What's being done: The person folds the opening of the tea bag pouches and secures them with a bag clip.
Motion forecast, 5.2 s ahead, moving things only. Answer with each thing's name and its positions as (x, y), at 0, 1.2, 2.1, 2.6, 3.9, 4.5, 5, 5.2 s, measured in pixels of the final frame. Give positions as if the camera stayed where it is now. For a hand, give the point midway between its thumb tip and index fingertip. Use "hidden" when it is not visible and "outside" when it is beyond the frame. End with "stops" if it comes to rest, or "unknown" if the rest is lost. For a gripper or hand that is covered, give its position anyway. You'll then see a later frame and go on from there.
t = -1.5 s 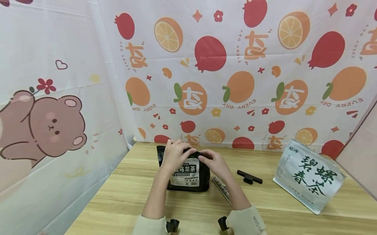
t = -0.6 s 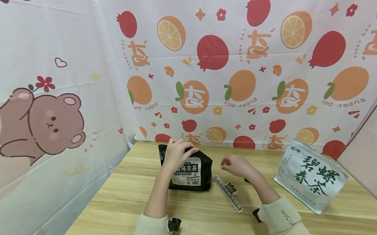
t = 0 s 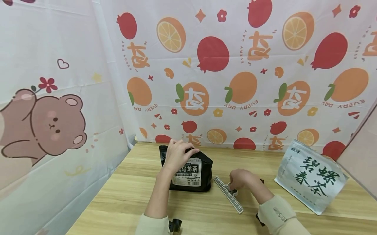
white piano-pattern bag clip: (229, 194) (229, 183) (229, 165) (228, 155) (219, 138) (215, 144) (208, 153) (207, 153)
right hand: (222, 189) (220, 177) (223, 162) (223, 152) (215, 136) (211, 141) (203, 148) (202, 149)

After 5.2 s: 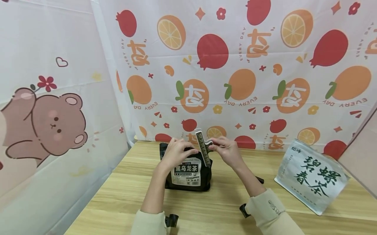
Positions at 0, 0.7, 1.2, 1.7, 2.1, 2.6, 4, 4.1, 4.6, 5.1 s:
black oolong tea pouch: (186, 170) (184, 164) (185, 165) (184, 165) (184, 166) (184, 165) (184, 165) (184, 165) (185, 163) (183, 158)
white piano-pattern bag clip: (204, 148) (197, 145) (198, 147) (199, 148) (198, 148) (198, 150) (197, 150) (197, 150) (196, 148) (193, 143)
left hand: (187, 153) (187, 147) (187, 147) (185, 145) (182, 143) (182, 144) (157, 151) (158, 154) (161, 160) (157, 158)
right hand: (199, 144) (192, 141) (191, 142) (193, 143) (192, 145) (189, 145) (192, 159) (192, 158) (192, 157) (191, 153)

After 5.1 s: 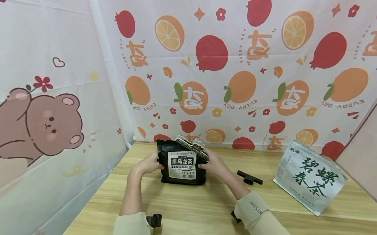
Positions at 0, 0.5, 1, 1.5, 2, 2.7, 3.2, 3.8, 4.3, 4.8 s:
left hand: (155, 163) (155, 160) (146, 172) (175, 176) (213, 176) (250, 175) (270, 173) (275, 170) (275, 172) (275, 175)
right hand: (190, 158) (190, 158) (205, 154) (238, 149) (286, 154) (338, 167) (332, 181) (335, 178) (334, 179) (327, 176)

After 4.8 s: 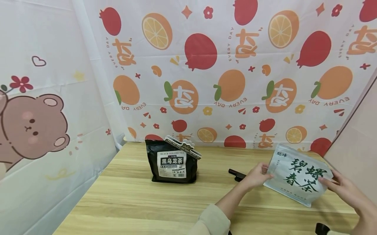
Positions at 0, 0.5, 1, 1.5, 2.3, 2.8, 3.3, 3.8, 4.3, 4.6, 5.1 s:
pale green tea pouch: (298, 175) (296, 176) (290, 176) (288, 176) (277, 174) (267, 172) (262, 169) (261, 164) stops
black bag clip: (237, 175) (237, 175) (237, 175) (237, 175) (229, 173) (220, 171) (216, 170) stops
left hand: (264, 172) (263, 175) (259, 169) (260, 166) (250, 165) (239, 164) (235, 161) (234, 156) (232, 153) (232, 154) (237, 143)
right hand: (313, 171) (307, 171) (297, 174) (293, 175) (280, 174) (270, 170) (265, 167) (263, 160) (261, 157) (262, 159) (268, 151)

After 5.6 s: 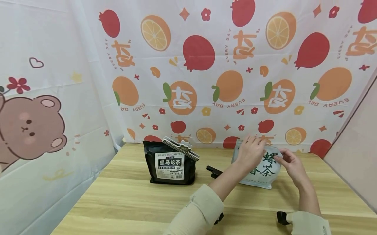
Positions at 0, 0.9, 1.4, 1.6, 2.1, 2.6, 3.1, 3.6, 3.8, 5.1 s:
pale green tea pouch: (257, 164) (248, 163) (248, 162) (248, 162) (246, 164) stops
black bag clip: (215, 172) (208, 171) stops
left hand: (257, 146) (248, 145) (247, 144) (246, 144) (246, 142) (246, 145) (247, 151) stops
right hand: (265, 155) (254, 152) (256, 153) (255, 152) (253, 152) (251, 153) (252, 154) (254, 152) (252, 155) (250, 160)

